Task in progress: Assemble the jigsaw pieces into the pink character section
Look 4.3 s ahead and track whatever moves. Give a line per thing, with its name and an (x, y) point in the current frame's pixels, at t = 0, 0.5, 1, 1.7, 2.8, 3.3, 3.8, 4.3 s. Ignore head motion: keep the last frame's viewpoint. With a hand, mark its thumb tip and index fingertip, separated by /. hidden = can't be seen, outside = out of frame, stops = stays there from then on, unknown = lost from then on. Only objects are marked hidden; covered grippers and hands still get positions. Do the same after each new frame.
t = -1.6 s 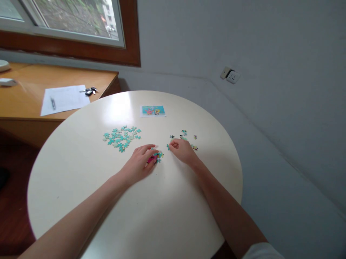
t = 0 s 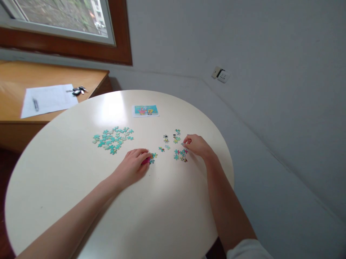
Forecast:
right hand: (185, 146)/(184, 144) (184, 145)/(183, 145) (181, 145)/(180, 145) (183, 139)/(177, 135) stops

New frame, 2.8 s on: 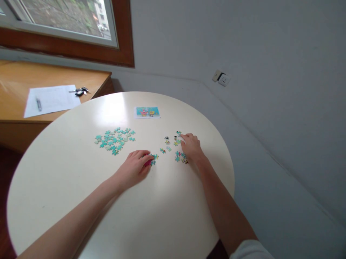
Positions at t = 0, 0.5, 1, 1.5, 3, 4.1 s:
left hand: (150, 164)/(155, 160) (150, 164)/(155, 160) (150, 163)/(154, 160) (149, 164)/(154, 160) (148, 162)/(153, 162) (145, 158)/(150, 159)

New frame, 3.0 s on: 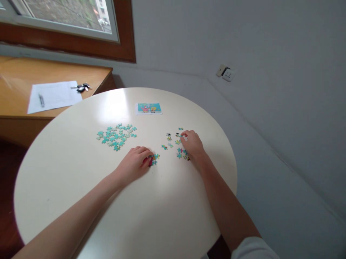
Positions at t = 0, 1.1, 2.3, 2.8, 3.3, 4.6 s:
pale blue jigsaw piece: (170, 145) (170, 145) (156, 143) (151, 151) stops
left hand: (150, 158)/(155, 158) (147, 155)/(151, 155) (147, 156)/(148, 163) (145, 159)/(150, 161) (145, 159)/(148, 161) (146, 158)/(147, 159)
right hand: (182, 138)/(181, 136) (180, 139)/(180, 135) (159, 143)/(159, 144) (154, 150)/(153, 152) stops

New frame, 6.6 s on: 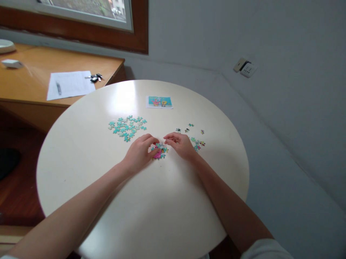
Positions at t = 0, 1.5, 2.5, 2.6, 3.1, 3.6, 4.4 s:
right hand: (166, 141)/(164, 140) (164, 145)/(163, 146) stops

